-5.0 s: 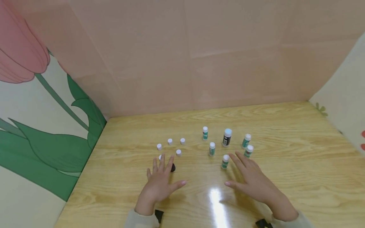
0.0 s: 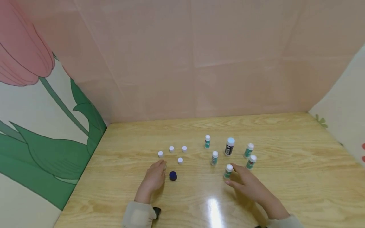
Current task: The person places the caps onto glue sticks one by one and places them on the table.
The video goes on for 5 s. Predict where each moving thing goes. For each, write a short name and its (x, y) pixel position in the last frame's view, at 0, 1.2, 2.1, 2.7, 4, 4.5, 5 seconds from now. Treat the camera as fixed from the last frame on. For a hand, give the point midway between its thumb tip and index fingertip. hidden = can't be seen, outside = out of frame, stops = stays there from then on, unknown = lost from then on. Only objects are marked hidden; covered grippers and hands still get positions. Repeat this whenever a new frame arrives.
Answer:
small white glue stick cap: hidden hidden (163, 169) (163, 172) (167, 169) (168, 169) (170, 168)

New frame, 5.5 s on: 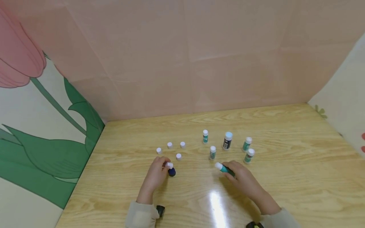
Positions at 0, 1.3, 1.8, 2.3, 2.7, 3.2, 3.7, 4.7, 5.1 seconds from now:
small white glue stick cap: (169, 165) (175, 167) (176, 169) (178, 170) (178, 170) (180, 171) (181, 172) (183, 172) (184, 173)
green and white glue stick: (227, 170) (227, 173) (227, 174) (227, 174) (227, 175) (226, 176) (226, 176) (222, 179) (222, 179)
left hand: (179, 164) (184, 167) (185, 167) (187, 168) (188, 169) (189, 170) (191, 171) (193, 172) (193, 172)
right hand: (232, 169) (232, 172) (231, 174) (232, 175) (231, 176) (231, 176) (230, 176) (226, 178) (226, 179)

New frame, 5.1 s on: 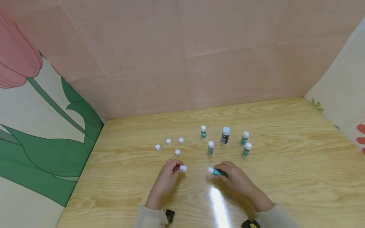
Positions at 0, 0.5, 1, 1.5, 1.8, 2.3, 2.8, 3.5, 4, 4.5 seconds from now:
small white glue stick cap: (183, 168) (185, 169) (187, 169) (188, 170) (189, 171) (191, 171) (193, 172) (194, 172) stops
left hand: (192, 167) (194, 168) (196, 169) (198, 170) (198, 170) (200, 171) (201, 171) (203, 172) stops

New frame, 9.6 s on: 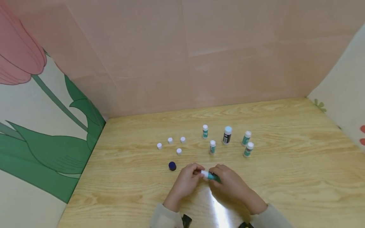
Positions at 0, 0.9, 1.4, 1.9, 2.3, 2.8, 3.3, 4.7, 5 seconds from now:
left hand: (213, 172) (214, 172) (212, 173) (209, 171) (207, 167) (204, 163) (199, 158) (193, 152) (193, 151)
right hand: (219, 177) (220, 181) (220, 183) (221, 183) (221, 181) (222, 180) (224, 173) (225, 159) (225, 155)

